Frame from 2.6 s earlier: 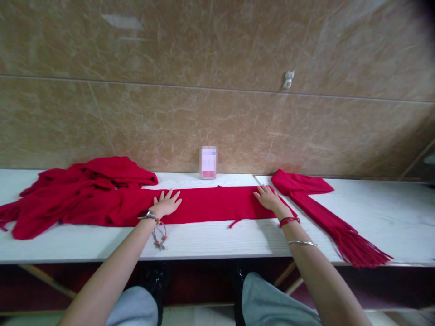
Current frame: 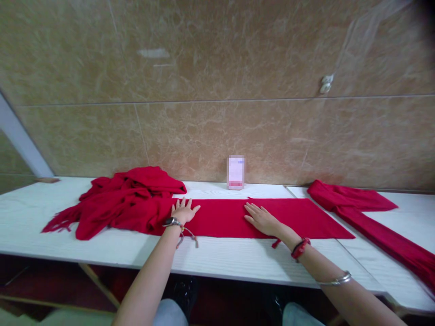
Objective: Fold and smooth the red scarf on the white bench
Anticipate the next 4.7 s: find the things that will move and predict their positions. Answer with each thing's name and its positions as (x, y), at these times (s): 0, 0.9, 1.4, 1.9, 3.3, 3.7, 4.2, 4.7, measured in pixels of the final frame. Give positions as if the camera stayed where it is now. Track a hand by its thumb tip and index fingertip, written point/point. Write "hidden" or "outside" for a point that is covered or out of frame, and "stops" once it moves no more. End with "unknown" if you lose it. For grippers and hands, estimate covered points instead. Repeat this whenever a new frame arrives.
left hand: (201, 205)/(191, 199) (206, 207)/(198, 200) (205, 207)/(199, 200) (208, 207)/(200, 200) (206, 213)/(201, 203) (191, 216)/(189, 207) (192, 236)/(200, 231) (194, 233)/(196, 235)
right hand: (245, 217)/(243, 206) (211, 212)/(209, 203) (262, 206)/(256, 200) (288, 205)/(286, 201) (221, 242)/(215, 232) (219, 235)/(210, 232) (225, 236)/(218, 234) (217, 236)/(215, 237)

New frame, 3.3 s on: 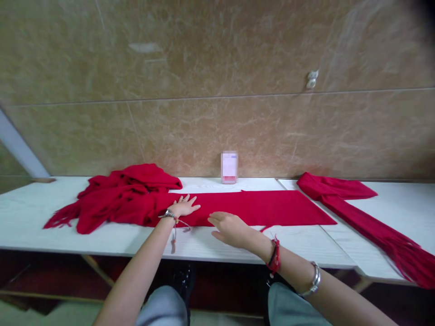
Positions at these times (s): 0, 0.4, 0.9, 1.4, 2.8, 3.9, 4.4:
long red fringed scarf: (217, 205) (210, 207) stops
left hand: (201, 206)/(196, 198) (186, 210)/(185, 201) (186, 227)/(195, 222) (189, 224)/(191, 226) (178, 223)/(183, 227) (167, 225)/(174, 229) (178, 222)/(185, 220)
right hand: (213, 231)/(208, 222) (212, 225)/(204, 223) (217, 226)/(211, 224) (210, 226)/(209, 227) (200, 228)/(197, 223) (194, 229)/(183, 232) (193, 238)/(183, 232)

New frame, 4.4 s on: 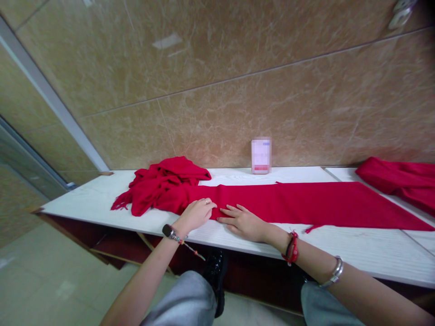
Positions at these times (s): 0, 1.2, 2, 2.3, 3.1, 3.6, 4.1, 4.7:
long red fringed scarf: (241, 198) (243, 197) (242, 197) (244, 201) (244, 201) (237, 196) (243, 190) (299, 158)
left hand: (210, 210)/(217, 208) (224, 203)/(229, 196) (211, 205)/(215, 196) (211, 205)/(215, 196) (216, 196)/(221, 190) (219, 187)/(218, 187) (223, 176)/(223, 176) (298, 129)/(295, 129)
right hand: (227, 227)/(216, 220) (225, 226)/(219, 217) (225, 227)/(219, 216) (250, 210)/(244, 198) (266, 208)/(263, 198) (222, 212)/(219, 214) (227, 206)/(225, 207) (352, 161)/(332, 160)

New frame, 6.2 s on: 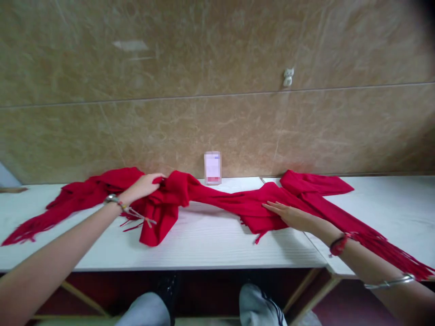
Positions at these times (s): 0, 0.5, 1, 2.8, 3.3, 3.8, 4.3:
long red fringed scarf: (207, 197) (202, 207) (203, 215) (201, 203) (200, 205) (201, 207) (196, 212)
left hand: (159, 184)/(166, 178) (182, 212)/(189, 196) (199, 192)/(199, 189) (154, 180)/(152, 176) (177, 211)/(182, 199) (127, 213)/(127, 190) (84, 205)/(91, 205)
right hand: (284, 214)/(264, 206) (283, 213)/(264, 207) (293, 212)/(277, 206) (286, 222)/(278, 219) (289, 216)/(282, 212) (225, 219)/(221, 208) (236, 223)/(230, 212)

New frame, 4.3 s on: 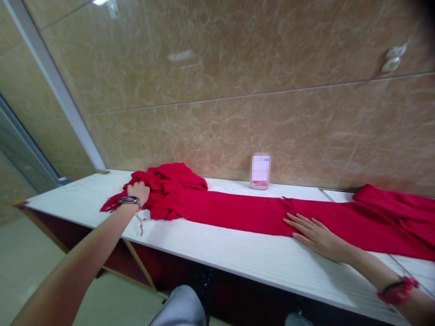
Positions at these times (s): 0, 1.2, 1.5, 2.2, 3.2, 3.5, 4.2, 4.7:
left hand: (150, 189)/(154, 189) (174, 197)/(177, 191) (168, 193)/(171, 192) (176, 193)/(178, 193) (204, 240)/(219, 229) (207, 229)/(218, 226) (206, 227)/(213, 224) (206, 228)/(212, 231)
right hand: (293, 235)/(282, 222) (261, 232)/(253, 219) (258, 230)/(252, 218) (262, 235)/(253, 220) (260, 240)/(249, 225) (236, 239)/(226, 236) (236, 228)/(231, 229) (235, 232)/(233, 234)

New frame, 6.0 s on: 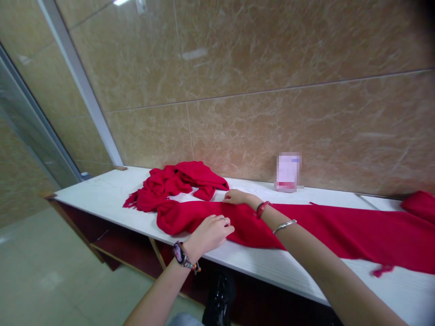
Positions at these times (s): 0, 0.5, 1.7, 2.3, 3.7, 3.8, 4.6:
long red fringed scarf: (262, 229) (264, 229) (269, 221) (270, 223) stops
left hand: (227, 235)/(230, 233) (229, 231)/(232, 234) (225, 230)/(230, 234) (224, 230)/(231, 233) (223, 230)/(232, 233) (222, 232)/(231, 233) (221, 209)/(223, 202)
right hand: (224, 201)/(226, 202) (227, 202)/(225, 200) (224, 195)/(222, 195) (224, 198)/(219, 195) (220, 196)/(217, 191) (226, 200)/(220, 193) (232, 199)/(229, 196)

